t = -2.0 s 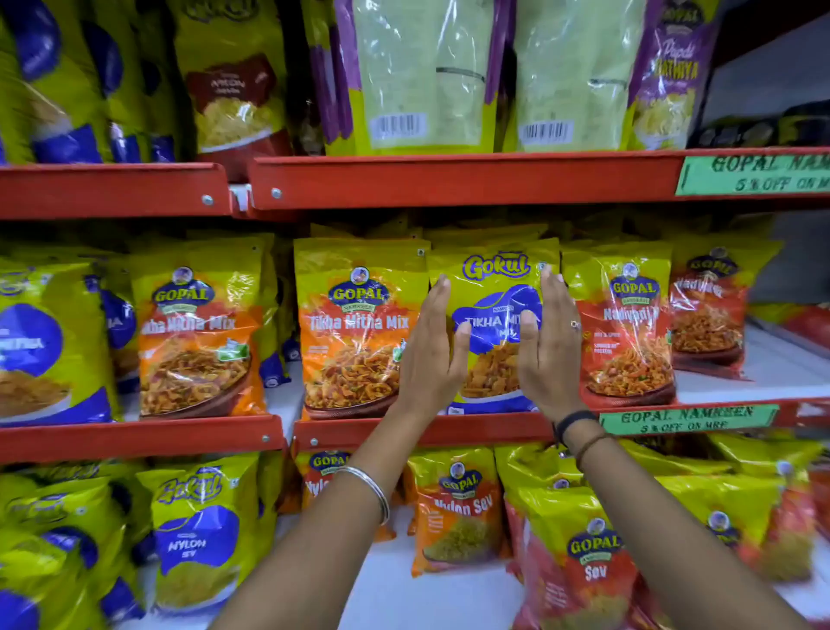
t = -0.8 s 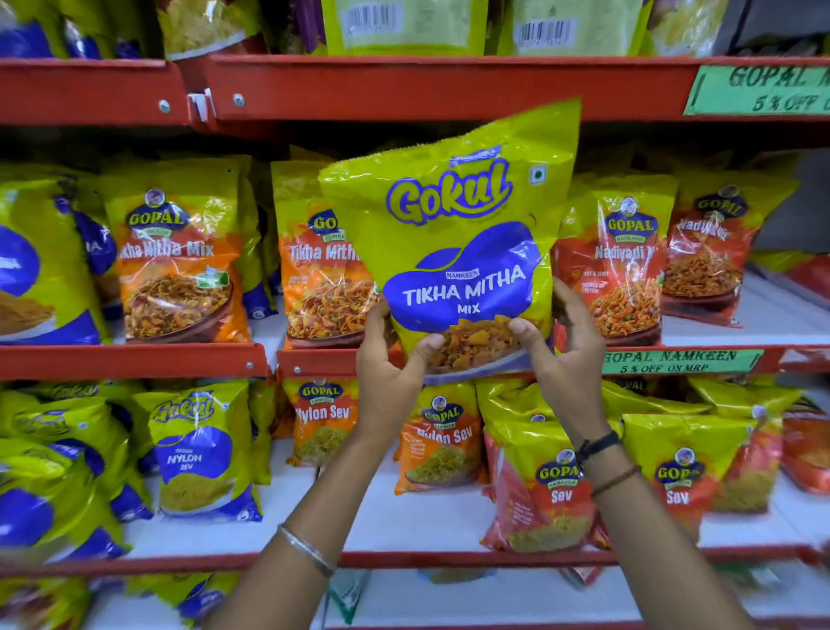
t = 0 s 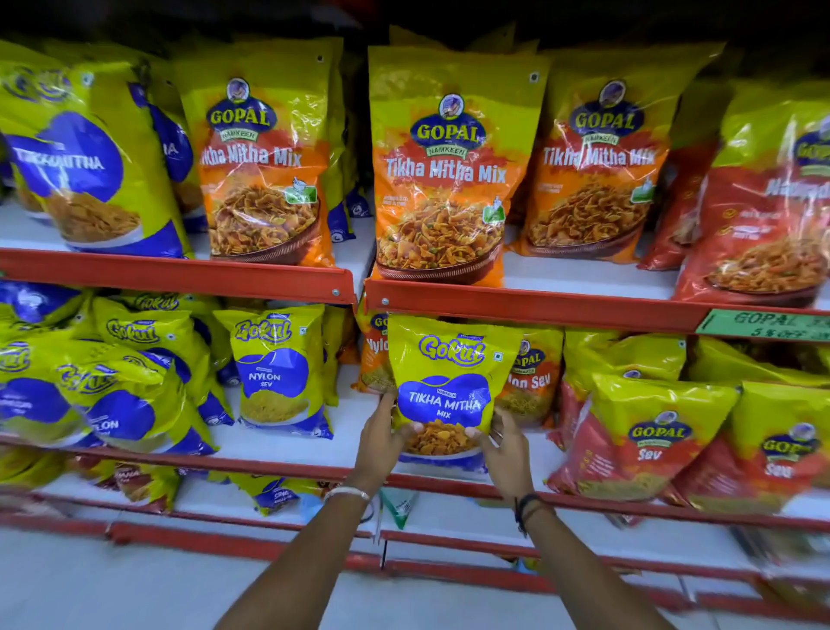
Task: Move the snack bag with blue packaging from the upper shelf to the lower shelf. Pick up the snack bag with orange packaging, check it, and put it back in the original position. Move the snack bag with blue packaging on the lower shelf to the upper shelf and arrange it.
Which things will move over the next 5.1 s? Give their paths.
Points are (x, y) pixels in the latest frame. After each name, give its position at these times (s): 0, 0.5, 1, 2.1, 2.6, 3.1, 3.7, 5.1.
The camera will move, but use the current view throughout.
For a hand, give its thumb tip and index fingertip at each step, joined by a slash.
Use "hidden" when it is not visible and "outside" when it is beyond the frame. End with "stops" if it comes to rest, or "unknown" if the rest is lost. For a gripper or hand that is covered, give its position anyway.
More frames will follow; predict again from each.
yellow and blue Gokul Tikha Mitha Mix bag: (447, 392) (433, 403) (433, 410) (433, 410) (433, 410) (433, 410) (433, 410) (433, 401)
yellow and orange Gopal Tikha Mitha Mix bag: (263, 158) (263, 158) (263, 158) (308, 139) (469, 244) (532, 261) (645, 176) (618, 186)
left hand: (426, 422)/(408, 390) (404, 421)/(387, 391) (222, 196)/(206, 173) (262, 224)/(219, 172) (445, 308)/(395, 265) (523, 324)/(459, 275) (610, 248)/(554, 190) (416, 453)/(399, 418)
right hand: (465, 432)/(479, 413) (459, 425)/(477, 405) (323, 211)/(336, 190) (332, 228)/(375, 186) (501, 317)/(519, 286) (566, 331)/(586, 307) (663, 249)/(703, 205) (444, 445)/(462, 412)

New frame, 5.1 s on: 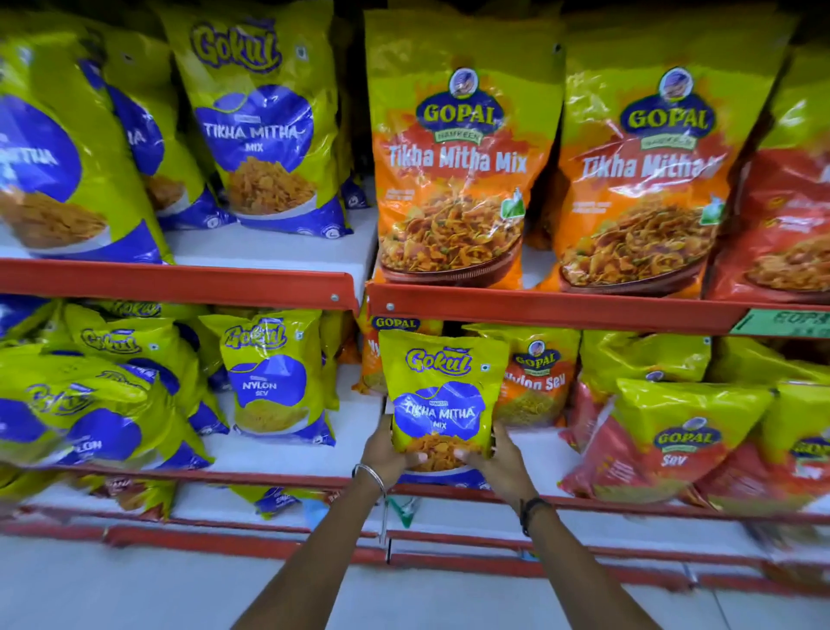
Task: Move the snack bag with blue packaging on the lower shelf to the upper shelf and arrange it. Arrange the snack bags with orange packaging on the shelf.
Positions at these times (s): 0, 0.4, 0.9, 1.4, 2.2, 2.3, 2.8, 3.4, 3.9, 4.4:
yellow and blue Gokul Tikha Mitha Mix bag: (441, 407) (387, 395) (263, 290) (224, 282) (247, 159) (248, 160) (274, 168) (237, 158) (249, 161) (249, 161)
left hand: (425, 462)/(405, 424) (373, 455)/(342, 409) (210, 368)/(178, 324) (174, 350)/(143, 315) (211, 205)/(206, 190) (216, 203)/(207, 189) (163, 48)/(180, 83) (228, 187)/(214, 130) (279, 204)/(253, 141) (452, 221)/(444, 159)
right hand: (455, 454)/(472, 417) (406, 453)/(440, 398) (295, 357)/(328, 319) (252, 344)/(294, 302) (249, 198)/(307, 186) (255, 195)/(309, 192) (331, 59)/(337, 82) (254, 180)/(263, 120) (308, 190)/(334, 130) (473, 200)/(496, 145)

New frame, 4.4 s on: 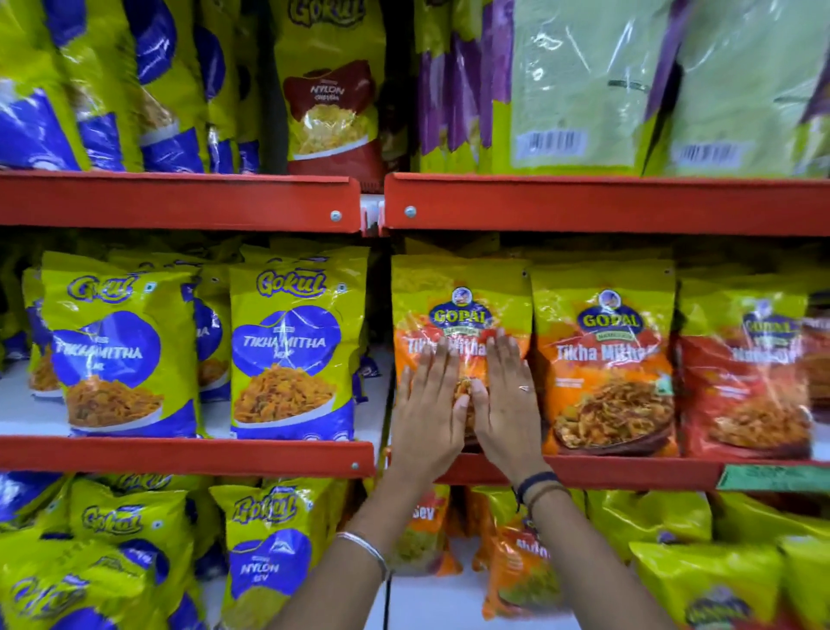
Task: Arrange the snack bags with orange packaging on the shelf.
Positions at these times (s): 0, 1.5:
left hand: (461, 395)/(452, 348) (560, 298)/(536, 272)
right hand: (477, 379)/(490, 337) (688, 305)/(693, 297)

